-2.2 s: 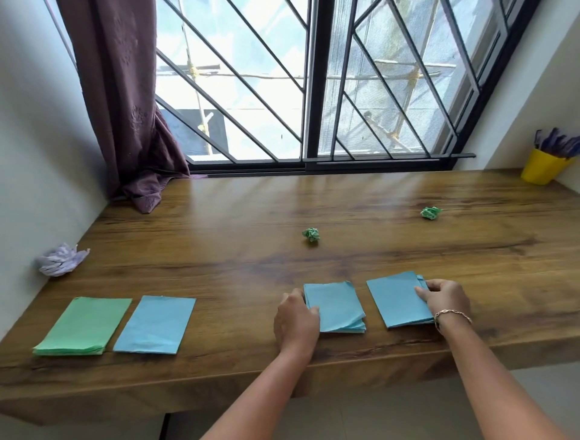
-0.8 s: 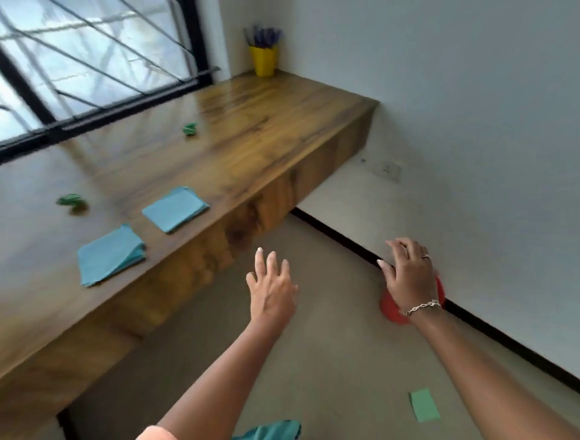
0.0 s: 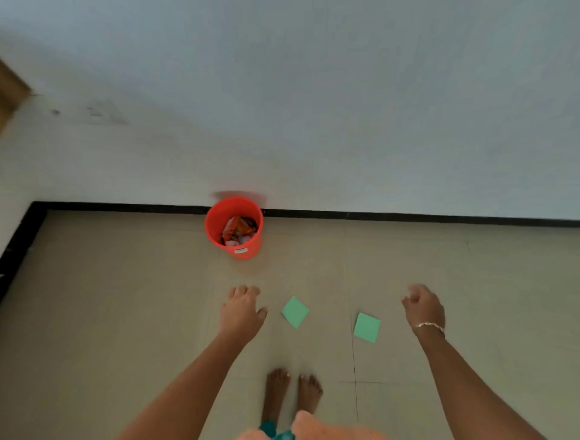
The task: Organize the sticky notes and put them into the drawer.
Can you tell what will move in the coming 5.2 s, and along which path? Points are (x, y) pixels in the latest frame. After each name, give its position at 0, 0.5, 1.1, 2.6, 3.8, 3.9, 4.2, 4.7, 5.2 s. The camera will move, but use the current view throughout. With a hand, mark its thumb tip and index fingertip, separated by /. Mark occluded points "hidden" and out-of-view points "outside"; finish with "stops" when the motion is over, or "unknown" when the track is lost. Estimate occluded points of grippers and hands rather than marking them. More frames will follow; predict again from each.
thin green sticky note stack: (295, 312) (295, 312) (298, 312) (234, 278) hidden hidden hidden hidden outside
green sticky note stack: (367, 327) (367, 327) (366, 327) (358, 252) hidden hidden hidden hidden outside
left hand: (266, 304)/(258, 289) (291, 313)/(285, 310) (298, 310)/(286, 299) (197, 295)/(207, 281) unknown
right hand: (403, 301)/(407, 294) (378, 334)/(381, 334) (361, 331)/(380, 336) (369, 262)/(365, 247) unknown

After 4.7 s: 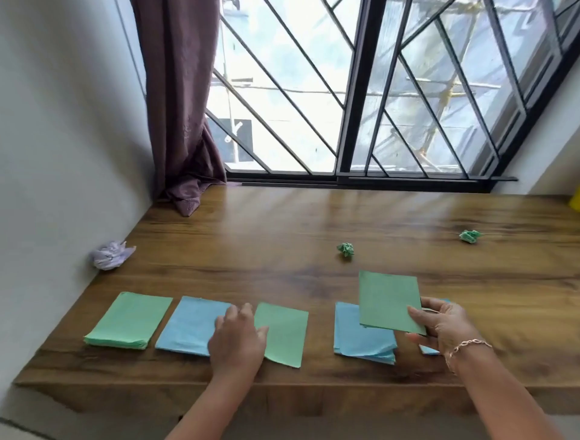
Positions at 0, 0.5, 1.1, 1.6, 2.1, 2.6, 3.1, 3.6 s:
green sticky note stack: (391, 302) (483, 297) (501, 318) (495, 323) stops
left hand: (267, 319)/(252, 302) (303, 335)/(295, 307) (306, 335)/(302, 315) (304, 332)/(296, 305) (285, 348)/(263, 297) (218, 383)/(210, 337) (113, 422)/(132, 425) (130, 407)/(166, 398)
right hand: (406, 312)/(408, 304) (505, 308)/(505, 302) (522, 326)/(523, 321) (527, 319)/(535, 315) (379, 303)/(399, 278) (315, 342)/(342, 309) (442, 428)/(437, 427) (423, 406)/(389, 403)

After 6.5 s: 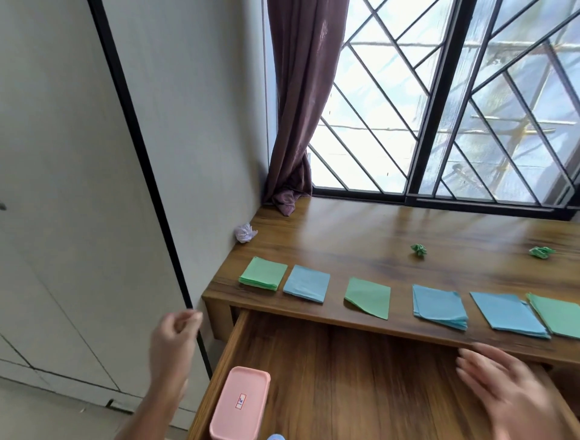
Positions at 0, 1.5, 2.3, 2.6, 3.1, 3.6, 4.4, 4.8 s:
green sticky note stack: (263, 273) (270, 274) (284, 329) (279, 328) (260, 341) (261, 353) (271, 367) (271, 369)
blue sticky note stack: (307, 283) (303, 279) (308, 354) (298, 352) (281, 365) (302, 361) (313, 365) (311, 369)
left hand: (205, 311)/(202, 311) (258, 269)/(252, 262) (277, 340)/(276, 327) (266, 338)/(269, 332) (254, 330)/(258, 320) (270, 334)/(275, 323) (278, 367)/(293, 335) (277, 367)/(294, 334)
right hand: (431, 341)/(427, 328) (321, 278)/(328, 269) (319, 361)/(317, 352) (305, 356)/(309, 350) (292, 343)/(302, 341) (315, 349)/(322, 345) (328, 363)/(334, 357) (324, 367)/(335, 351)

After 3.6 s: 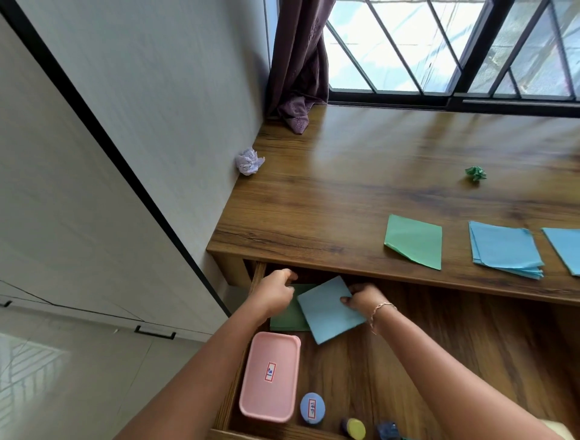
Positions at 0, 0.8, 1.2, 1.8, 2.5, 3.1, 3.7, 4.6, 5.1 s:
green sticky note stack: (286, 313) (298, 322) (298, 325) (297, 325) (289, 307) stops
blue sticky note stack: (330, 309) (342, 312) (340, 316) (340, 317) (352, 324) stops
thin green sticky note stack: (414, 240) (414, 240) (414, 240) (414, 240) (414, 240) (422, 241) (422, 244) (327, 251) (305, 258)
blue sticky note stack: (505, 248) (505, 248) (505, 248) (505, 248) (505, 248) (489, 246) (490, 243) (343, 309) (298, 311)
left hand: (293, 287)/(298, 272) (304, 318)/(318, 281) (303, 319)/(319, 280) (302, 319)/(321, 280) (396, 240)/(385, 237) (409, 242)/(374, 219) (391, 231)/(383, 222) (297, 248)/(299, 240) (276, 255)/(278, 248)
right hand: (344, 296)/(350, 290) (359, 311)/(364, 301) (355, 315)/(365, 296) (357, 315)/(365, 297) (486, 262)/(491, 261) (488, 249)/(530, 244) (508, 237)/(518, 236) (355, 301)/(363, 292) (316, 301)/(318, 298)

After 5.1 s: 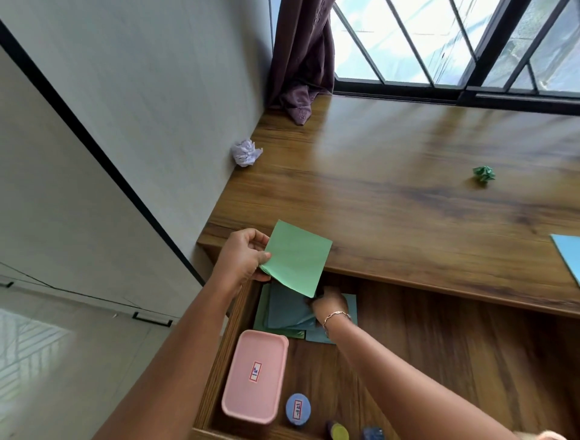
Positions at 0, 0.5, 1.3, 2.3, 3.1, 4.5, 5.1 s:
thin green sticky note stack: (296, 257) (295, 264) (342, 315) (331, 317) stops
blue sticky note stack: (569, 254) (569, 254) (569, 254) (569, 254) (569, 254) outside outside
left hand: (268, 252)/(270, 244) (267, 261)/(269, 252) (289, 298)/(299, 288) (316, 298)/(328, 290) (544, 271)/(545, 274) outside/(546, 233) (561, 251)/(537, 240)
right hand: (309, 299)/(311, 296) (315, 302)/(310, 296) (366, 328)/(364, 313) (365, 311)/(366, 297) outside outside outside

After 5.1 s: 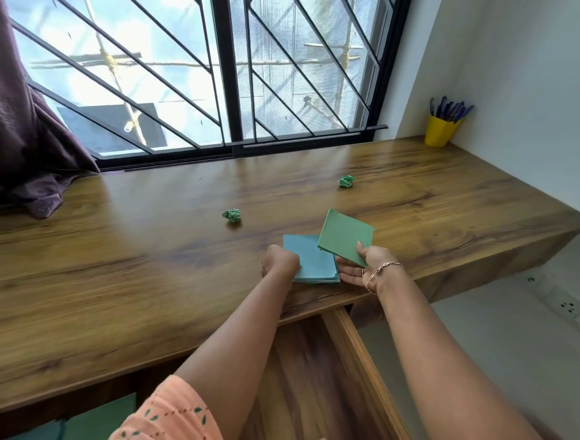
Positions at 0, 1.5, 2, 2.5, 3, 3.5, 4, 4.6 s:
blue sticky note stack: (311, 259) outside outside outside outside outside stops
green sticky note stack: (345, 237) (121, 421) (109, 430) (95, 439) outside outside stops
wooden drawer: (290, 399) (290, 399) (290, 399) (290, 399) (290, 399) (290, 399) (290, 399) outside
left hand: (291, 263)/(279, 259) outside outside outside/(59, 421) outside/(58, 414) outside/(63, 404) outside outside
right hand: (354, 243)/(345, 250) (142, 423)/(158, 408) (131, 428)/(151, 397) (122, 436)/(138, 412) outside/(141, 421) (144, 437)/(167, 384) outside/(273, 411) outside/(319, 421)

